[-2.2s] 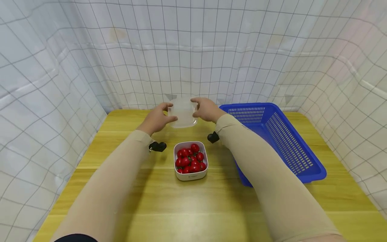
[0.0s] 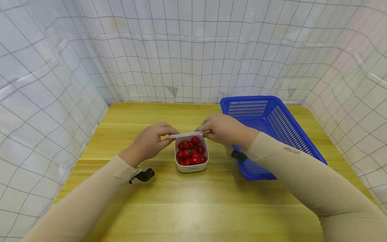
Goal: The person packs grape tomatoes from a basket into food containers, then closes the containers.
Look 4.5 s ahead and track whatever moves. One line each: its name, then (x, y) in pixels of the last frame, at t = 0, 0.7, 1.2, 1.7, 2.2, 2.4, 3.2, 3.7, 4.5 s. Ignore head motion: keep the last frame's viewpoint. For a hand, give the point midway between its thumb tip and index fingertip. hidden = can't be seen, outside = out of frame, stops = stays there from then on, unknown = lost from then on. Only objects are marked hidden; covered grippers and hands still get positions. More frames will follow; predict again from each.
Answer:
translucent plastic lid: (186, 135) (190, 144) (191, 146) (191, 150) (191, 150) (191, 150) stops
left hand: (171, 138) (175, 153) (175, 155) (175, 160) (178, 158) (179, 155) (178, 147) (178, 148) (181, 149)
right hand: (194, 136) (198, 150) (199, 154) (197, 153) (196, 152) stops

